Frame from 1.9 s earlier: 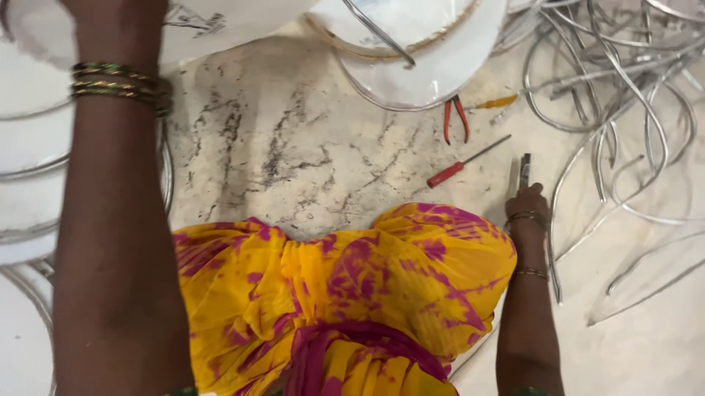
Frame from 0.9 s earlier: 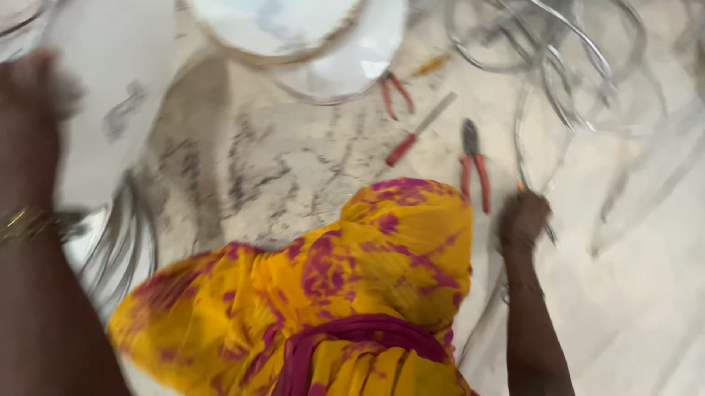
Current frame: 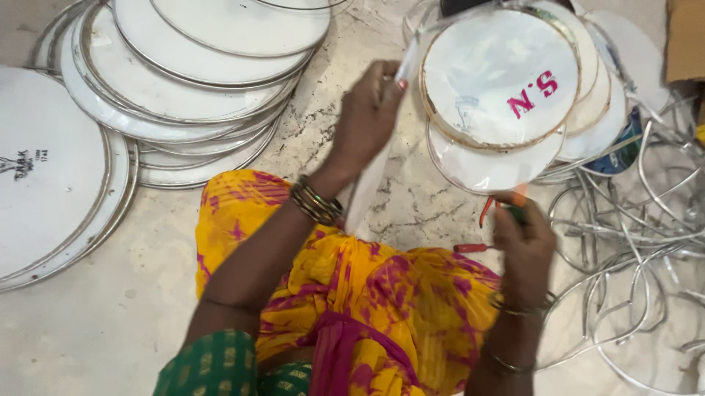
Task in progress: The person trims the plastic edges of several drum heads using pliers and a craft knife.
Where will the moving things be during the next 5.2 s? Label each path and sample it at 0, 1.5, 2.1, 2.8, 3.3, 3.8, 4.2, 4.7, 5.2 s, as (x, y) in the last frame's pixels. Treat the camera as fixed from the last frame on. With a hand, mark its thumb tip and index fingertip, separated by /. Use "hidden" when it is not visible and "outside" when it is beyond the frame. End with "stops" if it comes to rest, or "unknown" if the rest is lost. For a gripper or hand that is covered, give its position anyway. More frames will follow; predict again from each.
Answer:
white drum head with metal rim and black logo: (380, 148) (413, 195) (416, 190) (409, 179) (410, 178) (419, 181) (430, 198) stops
small green and orange screwdriver: (518, 201) (565, 188) (474, 164) (474, 138) (472, 135) (481, 149) (485, 170) (500, 181) (481, 167)
left hand: (400, 79)/(401, 75) (417, 153)/(418, 128) (426, 139)/(419, 129) (440, 119)/(430, 117) (441, 118)/(431, 117) (449, 117)/(429, 131) (446, 130)/(429, 141) stops
right hand: (497, 212)/(497, 198) (563, 208)/(547, 182) (488, 193)/(488, 165) (481, 173)/(486, 146) (479, 168)/(482, 143) (482, 169)/(491, 154) (484, 186)/(493, 171) (498, 201)/(502, 176) (493, 199)/(491, 175)

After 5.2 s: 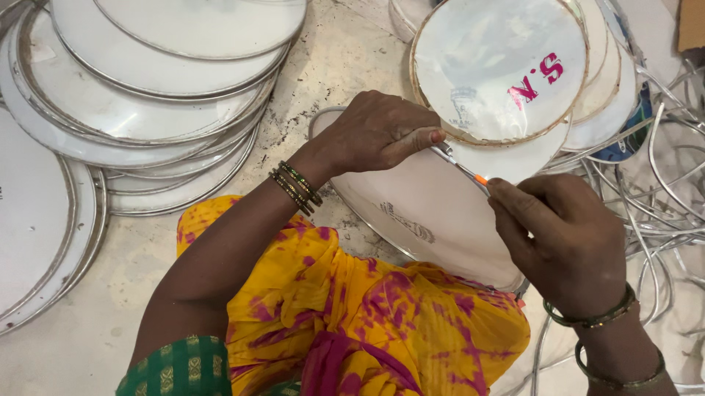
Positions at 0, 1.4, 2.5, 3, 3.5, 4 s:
white drum head with metal rim and black logo: (424, 205) (413, 204) (425, 208) (417, 208) (420, 209) (409, 197)
small green and orange screwdriver: (484, 181) (465, 169) (485, 194) (482, 201) (491, 191) (478, 180)
left hand: (441, 135)/(422, 143) (449, 139)/(432, 145) (432, 176)/(420, 161) (432, 179)/(422, 160) (435, 181)/(425, 162) (440, 162)/(423, 142)
right hand: (496, 207)/(493, 183) (476, 183)/(477, 164) (502, 202)/(497, 186) (495, 209)/(498, 195) (504, 198)/(508, 186) (481, 190)/(485, 178)

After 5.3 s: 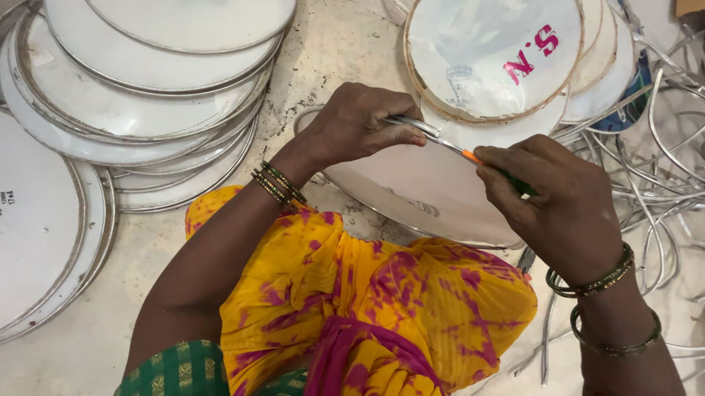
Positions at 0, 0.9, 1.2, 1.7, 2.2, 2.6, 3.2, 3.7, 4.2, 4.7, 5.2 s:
white drum head with metal rim and black logo: (419, 185) (421, 192) (417, 191) (422, 194) (414, 183) (416, 173) (414, 163) (413, 162) (420, 172) (432, 187) (427, 179)
small green and orange screwdriver: (478, 161) (475, 158) (449, 162) (494, 177) (488, 164) (490, 148) (483, 130) (483, 128) (480, 137) (480, 158) (488, 152)
left hand: (422, 146)/(408, 125) (424, 159)/(418, 136) (430, 159)/(423, 137) (436, 152)/(439, 142) (440, 133)/(447, 120) (449, 114)/(457, 102) (446, 105)/(453, 93) (444, 103)/(451, 93) (448, 83)/(434, 113) (453, 102)/(420, 129) (452, 121)/(450, 118)
right hand: (482, 177)/(480, 151) (491, 168)/(481, 153) (463, 175)/(458, 161) (511, 201)/(506, 174) (493, 176)/(496, 172) (496, 158)/(498, 159) (488, 139)/(490, 134) (490, 136)/(490, 131) (493, 145)/(490, 137) (483, 161)/(489, 153) (495, 168)/(496, 154)

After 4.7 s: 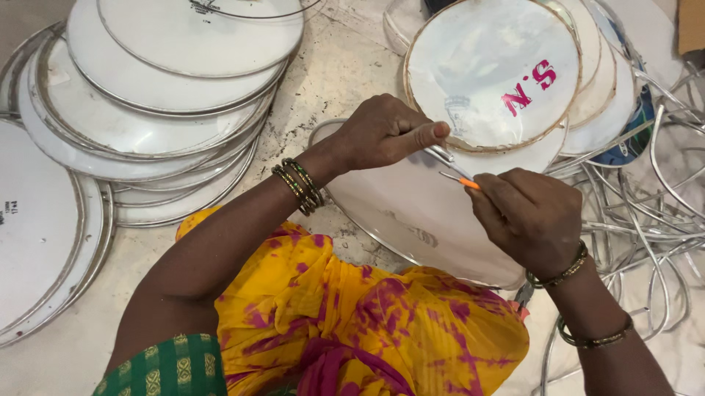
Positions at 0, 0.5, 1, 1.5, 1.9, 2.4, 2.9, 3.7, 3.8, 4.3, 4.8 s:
small green and orange screwdriver: (471, 184) (478, 178) (476, 175) (479, 179) (474, 180) (494, 187) (485, 187) (475, 181) stops
left hand: (442, 129)/(413, 153) (443, 147)/(442, 144) (446, 148)/(444, 145) (444, 148)/(444, 144) (438, 151)/(439, 147) (444, 160)/(443, 157) (447, 154)/(443, 151) (446, 148)/(442, 145) stops
right hand: (475, 187)/(480, 179) (486, 194)/(486, 180) (486, 190)/(481, 176) (481, 186)/(489, 168) (479, 195)/(481, 174) (494, 189)/(490, 176) (491, 204)/(494, 188) (487, 196)/(482, 182) stops

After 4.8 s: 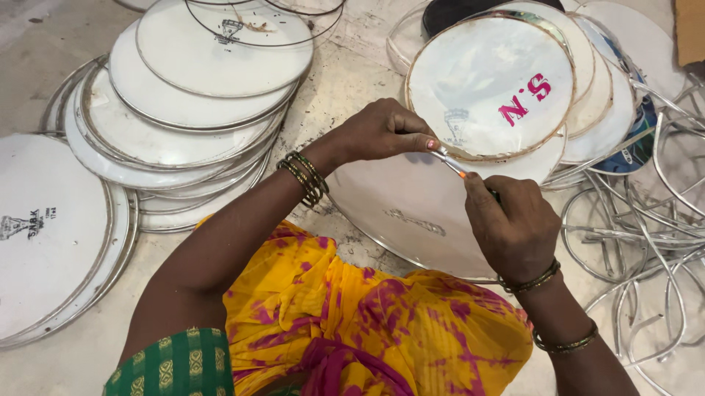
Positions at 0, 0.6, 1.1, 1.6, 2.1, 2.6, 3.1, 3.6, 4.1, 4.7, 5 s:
white drum head with metal rim and black logo: (416, 207) (419, 212) (415, 213) (415, 211) (416, 217) (417, 212) (413, 213) (413, 209) (406, 220) (415, 191) (410, 185)
small green and orange screwdriver: (463, 175) (472, 188) (472, 193) (466, 189) (464, 193) (494, 181) (459, 184) (452, 177) (426, 187) (454, 143) (443, 136)
left hand: (436, 148)/(433, 148) (428, 184)/(434, 162) (427, 180)/(435, 165) (422, 180)/(432, 165) (418, 183)/(428, 167) (409, 172)/(419, 155) (410, 174)/(421, 159) (414, 172)/(424, 157) (396, 185)/(414, 162) (416, 150)/(418, 139) (415, 135)/(413, 130)
right hand: (473, 188)/(468, 171) (477, 201)/(477, 188) (479, 201)/(472, 192) (478, 196)/(467, 193) (476, 194)/(463, 199) (499, 195)/(501, 175) (460, 194)/(464, 181) (454, 185)/(459, 179) (435, 189)/(435, 211) (460, 152)/(472, 149) (437, 138)/(459, 143)

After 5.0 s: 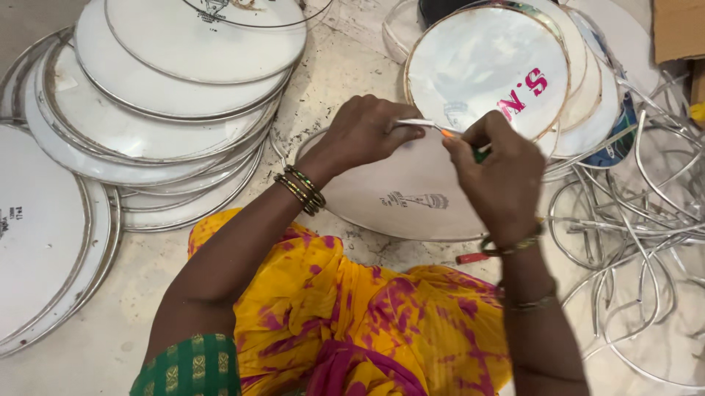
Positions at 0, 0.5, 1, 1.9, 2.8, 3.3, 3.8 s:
white drum head with metal rim and black logo: (413, 185) (402, 172) (412, 192) (412, 232) (386, 174) (411, 168) (416, 213)
small green and orange screwdriver: (452, 136) (418, 129) (438, 144) (389, 179) (386, 130) (385, 139) (385, 208)
left hand: (420, 133)/(417, 127) (399, 126)/(391, 117) (405, 152)/(399, 144) (376, 194)/(364, 185) (371, 145)/(361, 133) (375, 154)/(372, 133) (465, 211)/(434, 180)
right hand: (445, 138)/(468, 143) (411, 127)/(418, 138) (432, 152)/(454, 155) (385, 182)/(402, 195) (378, 127)/(401, 134) (383, 140)/(393, 147) (376, 218)/(386, 211)

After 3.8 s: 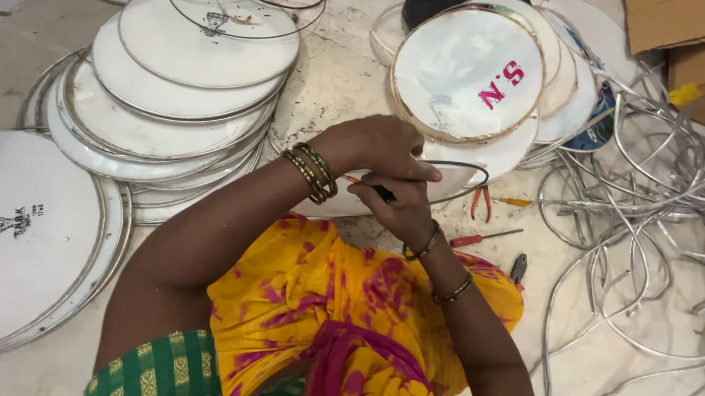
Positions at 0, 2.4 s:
white drum head with metal rim and black logo: (391, 185) (291, 109)
small green and orange screwdriver: (365, 185) (407, 213)
left hand: (435, 178)/(408, 156) (232, 47)/(220, 66)
right hand: (355, 190)/(364, 184) (646, 249)/(657, 240)

